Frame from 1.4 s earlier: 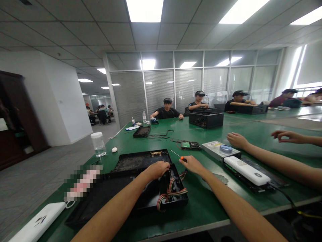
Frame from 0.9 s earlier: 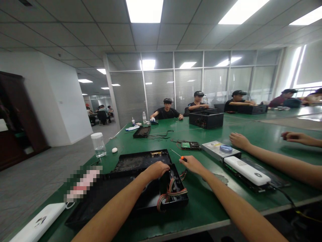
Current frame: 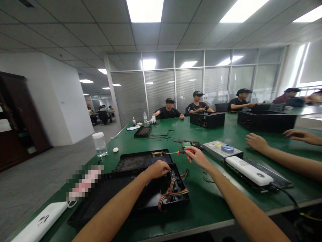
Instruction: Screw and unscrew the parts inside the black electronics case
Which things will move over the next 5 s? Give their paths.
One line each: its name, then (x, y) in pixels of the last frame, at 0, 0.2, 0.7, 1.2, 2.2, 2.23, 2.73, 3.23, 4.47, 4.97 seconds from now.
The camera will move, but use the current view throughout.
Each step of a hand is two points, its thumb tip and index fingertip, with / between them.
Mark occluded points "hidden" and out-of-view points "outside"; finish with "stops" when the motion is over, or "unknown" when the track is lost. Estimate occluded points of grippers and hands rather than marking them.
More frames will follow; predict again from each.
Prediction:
orange and black screwdriver: (178, 153) (181, 159) (181, 162) (179, 162) (174, 158) (176, 159) (195, 144) (184, 197) hidden (185, 161)
black case half with ribbon cables: (133, 196) (133, 196) (133, 196) (133, 196) (133, 196) (133, 196) (133, 196) (131, 193) (139, 163) (139, 163)
black case half with small circuit board: (144, 161) (144, 161) (144, 161) (144, 161) (144, 161) (144, 161) (144, 161) (144, 161) (135, 177) (136, 194)
left hand: (169, 172)/(171, 172) (169, 172)/(170, 172) (170, 172)/(171, 172) (169, 173)/(171, 172) (165, 173)/(167, 173) (165, 173)/(168, 173) (159, 169)/(159, 170) (144, 175)/(143, 177) (142, 199)/(144, 196) (142, 228)/(145, 220)
right hand: (187, 153)/(185, 151) (188, 150)/(188, 155) (187, 153)/(187, 157) (181, 153)/(184, 157) (175, 149)/(179, 154) (179, 149)/(181, 154) (194, 147)/(194, 148) (180, 190)/(178, 189) (174, 170)/(168, 167) (185, 163)/(181, 160)

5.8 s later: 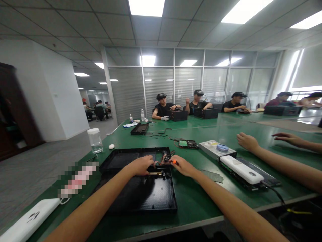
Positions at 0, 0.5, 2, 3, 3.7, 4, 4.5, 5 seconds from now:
orange and black screwdriver: (174, 161) (179, 157) (181, 152) (178, 161) (167, 160) (166, 161) (173, 161) (189, 144)
left hand: (149, 175)/(155, 168) (155, 177)/(154, 178) (169, 178)/(170, 180) (167, 176)/(171, 172) (165, 177)/(168, 174) (164, 179)/(167, 175) (164, 178)/(168, 174) (163, 182)/(165, 183)
right hand: (173, 164)/(170, 164) (177, 159)/(175, 159) (182, 159)/(182, 151) (183, 152)/(183, 154) (166, 154)/(171, 154) (163, 155)/(167, 152) (176, 148)/(179, 154) (189, 145)/(189, 147)

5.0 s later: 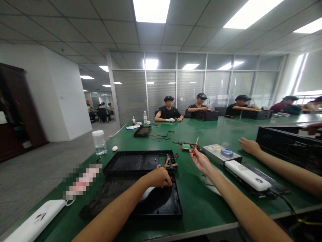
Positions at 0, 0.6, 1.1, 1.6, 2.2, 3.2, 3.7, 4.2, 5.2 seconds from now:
orange and black screwdriver: (195, 149) (179, 225) (182, 208) (181, 184) (180, 166) (181, 166) (185, 161) (185, 154) (186, 165)
black case half with ribbon cables: (139, 163) (141, 163) (140, 160) (137, 183) (134, 197) stops
black case half with small circuit board: (136, 196) (138, 198) (140, 196) (148, 164) stops
left hand: (170, 186)/(171, 187) (155, 168)/(152, 163) (148, 171)/(150, 166) (144, 209)/(146, 203) (153, 186)/(154, 182) (171, 171)/(173, 173) (173, 174)/(174, 174) (172, 174)/(173, 174) (172, 176)/(173, 175)
right hand: (195, 150)/(195, 151) (183, 215)/(177, 209) (190, 207)/(187, 205) (177, 172)/(173, 170) (181, 168)/(182, 171) (181, 173)/(183, 178) (183, 165)/(185, 169) (190, 162)/(188, 157) (192, 156)/(192, 158)

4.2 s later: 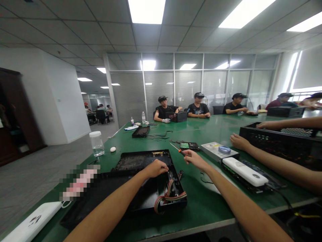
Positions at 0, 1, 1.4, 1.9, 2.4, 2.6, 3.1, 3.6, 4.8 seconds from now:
orange and black screwdriver: (180, 151) (180, 161) (179, 162) (163, 157) (166, 159) (168, 158) (184, 141) (185, 149) hidden
black case half with small circuit board: (143, 161) (143, 161) (143, 161) (143, 161) (143, 161) (143, 161) (143, 161) (143, 161) (139, 168)
left hand: (168, 171)/(169, 171) (167, 174)/(169, 172) (167, 174)/(168, 173) (166, 174)/(167, 173) (164, 173)/(166, 173) (164, 173)/(166, 174) (165, 169)/(167, 170) (147, 178)/(146, 180) (143, 188)/(143, 186)
right hand: (185, 159)/(183, 154) (187, 152)/(187, 155) (182, 155)/(183, 157) (157, 157)/(163, 154) (160, 151)/(166, 149) (165, 150)/(170, 151) (191, 145)/(188, 148) (179, 153)/(182, 161) unknown

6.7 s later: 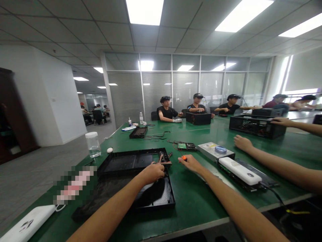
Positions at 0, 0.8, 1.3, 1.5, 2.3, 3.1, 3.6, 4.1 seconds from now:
orange and black screwdriver: (184, 158) (183, 158) (173, 154) (180, 158) (176, 163) (168, 161) (180, 158) (185, 145)
left hand: (162, 177)/(161, 179) (166, 173)/(167, 175) (165, 175)/(165, 179) (164, 175)/(164, 179) (165, 175)/(166, 176) (165, 175)/(165, 175) (165, 174)/(167, 173) (166, 183)/(168, 180)
right hand: (179, 159)/(181, 164) (178, 159)/(181, 165) (180, 158)/(181, 157) (186, 149)/(186, 153) (180, 154)/(180, 157) (164, 154)/(170, 154) (187, 149)/(187, 154) (182, 151)/(183, 151)

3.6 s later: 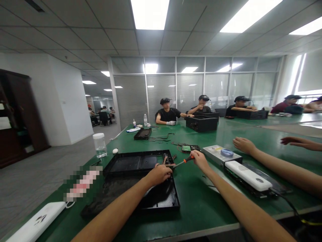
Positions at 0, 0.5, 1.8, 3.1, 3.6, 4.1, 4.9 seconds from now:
orange and black screwdriver: (185, 161) (190, 148) hidden (182, 165) (183, 161) (183, 159) (181, 153)
black case half with ribbon cables: (138, 163) (138, 163) (133, 176) (135, 190) stops
left hand: (170, 176)/(172, 176) (171, 185)/(172, 182) (142, 196)/(142, 191) (154, 173)/(154, 173) (154, 173)/(153, 174) (165, 168)/(166, 168) (169, 173)/(171, 173)

